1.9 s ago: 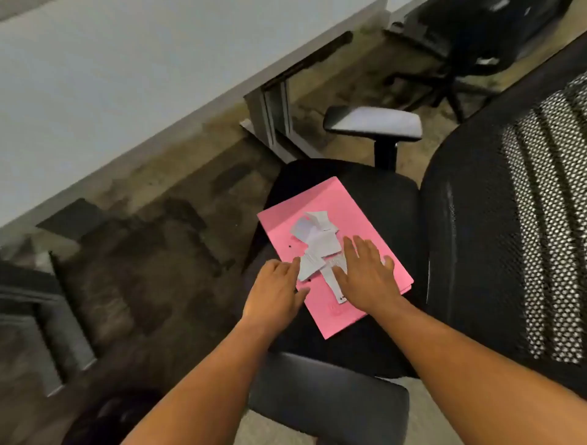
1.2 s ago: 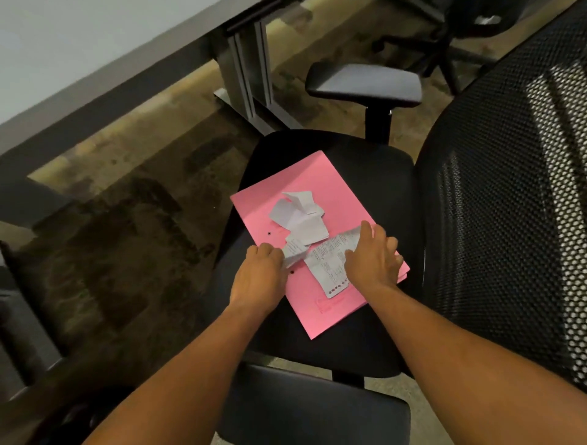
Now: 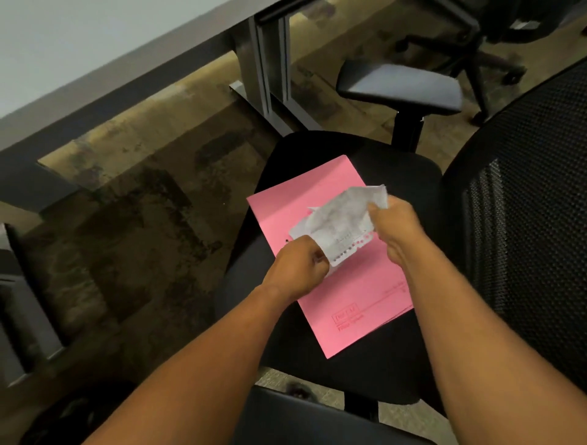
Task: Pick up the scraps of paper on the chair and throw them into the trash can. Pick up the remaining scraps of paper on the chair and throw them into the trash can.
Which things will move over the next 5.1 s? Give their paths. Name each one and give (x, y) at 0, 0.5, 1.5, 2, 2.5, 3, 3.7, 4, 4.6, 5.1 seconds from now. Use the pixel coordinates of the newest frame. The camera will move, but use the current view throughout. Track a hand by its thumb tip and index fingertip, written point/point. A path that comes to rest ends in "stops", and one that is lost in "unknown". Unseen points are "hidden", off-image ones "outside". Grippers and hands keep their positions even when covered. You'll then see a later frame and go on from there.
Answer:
large torn notebook paper scrap: (338, 223) (319, 230) (138, 322) (55, 419) outside hidden hidden hidden hidden hidden
small folded white paper scrap: (335, 264) (325, 273) (63, 377) outside outside hidden hidden hidden hidden hidden
square white paper scrap: (310, 226) (310, 226) (310, 226) (310, 226) (310, 226) (310, 226) (310, 226) (310, 226) (310, 226) (327, 224)
left hand: (318, 263)/(319, 266) (313, 278)/(313, 279) (54, 392)/(68, 399) outside outside outside (9, 391)/(24, 386) (95, 318)/(105, 310) (299, 253)/(291, 233) (305, 236)/(304, 236)
right hand: (371, 208)/(362, 203) (339, 221)/(339, 223) (154, 294)/(152, 301) (49, 401)/(75, 387) (67, 439)/(84, 428) (58, 436)/(72, 422) (80, 324)/(93, 321) (151, 259)/(154, 261) (347, 221)/(343, 219) (335, 225)/(346, 204)

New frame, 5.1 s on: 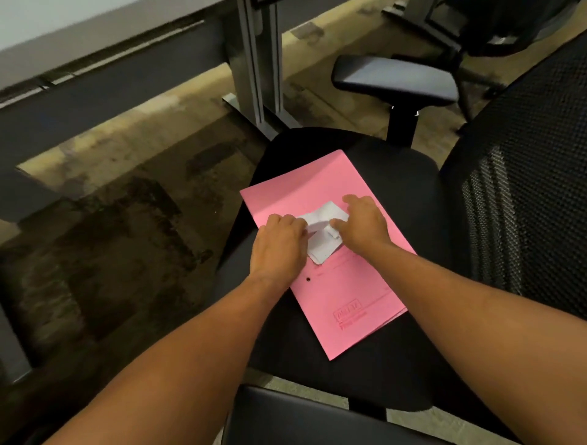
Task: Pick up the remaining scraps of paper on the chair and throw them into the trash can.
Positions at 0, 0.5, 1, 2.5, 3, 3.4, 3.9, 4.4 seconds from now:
square white paper scrap: (326, 217) (367, 199) (364, 206) (71, 330) outside hidden hidden hidden
small oblong white paper scrap: (324, 245) (335, 242) (334, 263) (25, 404) outside hidden hidden hidden
left hand: (303, 228)/(302, 229) (328, 239)/(321, 244) (315, 253)/(314, 237) outside outside outside outside outside
right hand: (334, 218)/(345, 197) (365, 202)/(363, 208) (364, 207)/(361, 211) (48, 339)/(81, 315) outside outside outside (21, 414)/(43, 392)

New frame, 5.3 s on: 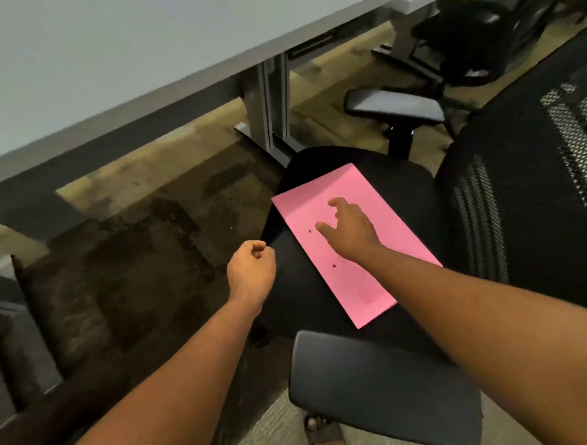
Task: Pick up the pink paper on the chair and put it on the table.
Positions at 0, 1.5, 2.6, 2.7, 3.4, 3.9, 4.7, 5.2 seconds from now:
pink paper folder: (356, 244) (347, 147) outside outside outside outside outside outside
left hand: (266, 248)/(267, 244) (289, 179)/(288, 177) outside outside outside outside outside outside
right hand: (317, 221)/(331, 200) (413, 169)/(405, 176) outside outside outside outside outside outside

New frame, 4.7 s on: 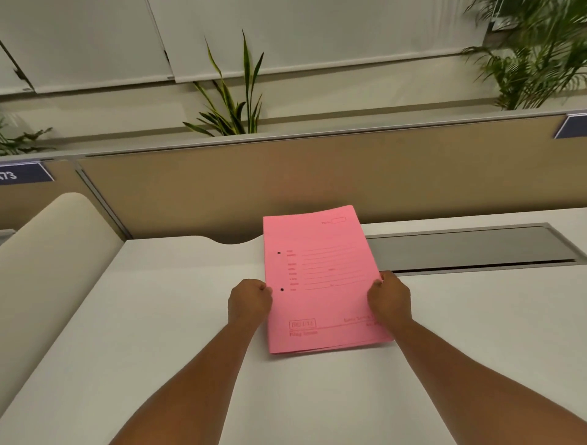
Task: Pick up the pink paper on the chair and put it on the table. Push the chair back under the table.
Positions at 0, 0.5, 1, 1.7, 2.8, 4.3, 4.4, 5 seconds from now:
pink paper folder: (322, 279) (316, 285) stops
left hand: (266, 290)/(268, 305) (264, 294)/(265, 306) (259, 298)/(258, 309) (270, 398)/(279, 395) unknown
right hand: (381, 283)/(375, 284) (371, 289)/(370, 287) (370, 286)/(377, 277) (352, 382)/(350, 362) unknown

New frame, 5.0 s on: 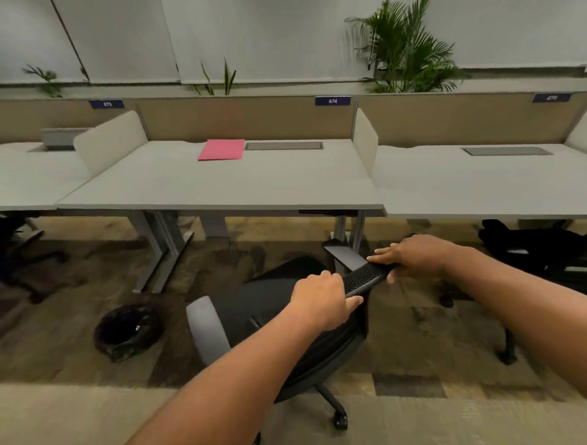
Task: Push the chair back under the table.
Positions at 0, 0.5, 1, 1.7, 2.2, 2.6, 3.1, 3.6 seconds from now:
black mesh office chair: (293, 330) (289, 327) (254, 293) (201, 254) (198, 232) (192, 222) (179, 219) (175, 220)
left hand: (361, 296)/(335, 285) (330, 284)/(308, 274) (277, 252)/(262, 246) (199, 216)/(197, 210) (184, 200)/(186, 192) (174, 192)/(179, 184) (165, 185)/(173, 182) (166, 187)/(172, 181)
right hand: (386, 280)/(366, 259) (356, 272)/(341, 252) (309, 244)/(300, 227) (230, 215)/(235, 201) (215, 197)/(228, 192) (204, 190)/(219, 190) (194, 187)/(209, 184) (193, 187)/(207, 184)

